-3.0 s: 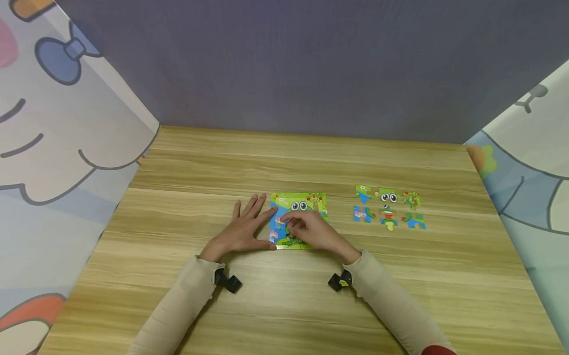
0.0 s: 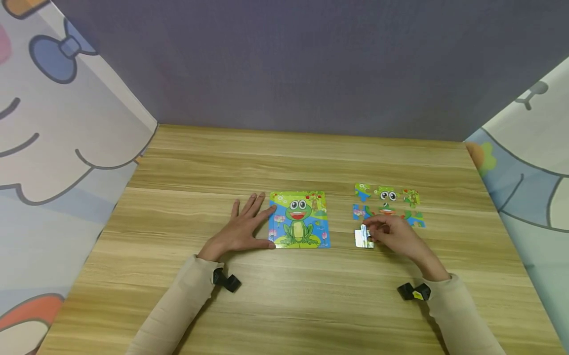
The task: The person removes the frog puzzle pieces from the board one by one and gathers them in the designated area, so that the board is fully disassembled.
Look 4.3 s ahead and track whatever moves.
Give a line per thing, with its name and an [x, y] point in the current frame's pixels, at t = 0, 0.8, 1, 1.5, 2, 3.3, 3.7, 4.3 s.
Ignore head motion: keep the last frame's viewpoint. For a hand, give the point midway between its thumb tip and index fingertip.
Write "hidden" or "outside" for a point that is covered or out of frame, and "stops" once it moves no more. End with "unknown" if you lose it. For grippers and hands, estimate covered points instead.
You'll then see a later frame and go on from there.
right hand: [370, 231] [371, 232] [373, 230] [359, 219] [324, 220] [301, 240] [302, 240] [305, 237]

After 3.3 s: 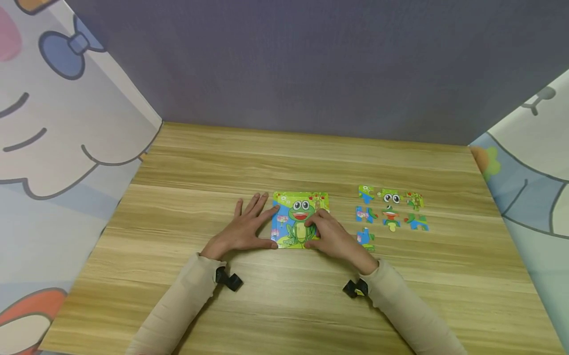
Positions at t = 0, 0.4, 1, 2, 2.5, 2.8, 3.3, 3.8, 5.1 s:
green frog belly puzzle piece: [301, 235] [302, 234] [302, 233] [318, 225] [345, 222] [358, 224] [384, 229] [394, 239] [395, 244]
right hand: [304, 240] [304, 240] [308, 238] [327, 224] [356, 220] [371, 222] [398, 229] [408, 239] [408, 244]

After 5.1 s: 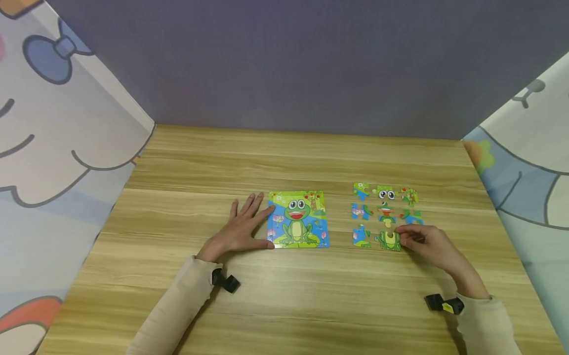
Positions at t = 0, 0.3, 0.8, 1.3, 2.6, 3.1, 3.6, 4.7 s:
blue corner puzzle piece with frog leg: [317, 235] [317, 235] [317, 235] [317, 235] [317, 233] [316, 233] [316, 233] [356, 229]
right hand: [403, 240] [402, 240] [396, 224] [363, 214] [312, 232] [312, 234] [317, 229] [364, 221]

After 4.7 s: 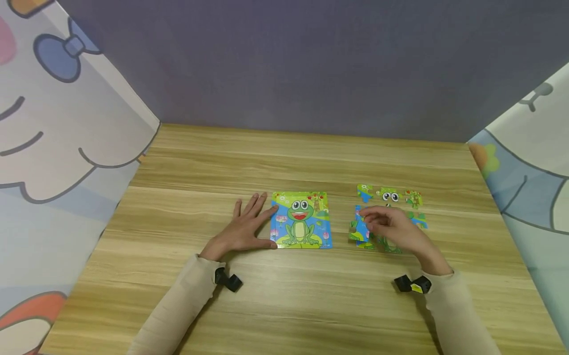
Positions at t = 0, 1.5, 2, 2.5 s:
blue corner puzzle piece with frog leg: [359, 231] [421, 242] [423, 247] [423, 247]
right hand: [367, 222] [430, 236] [434, 240] [433, 240]

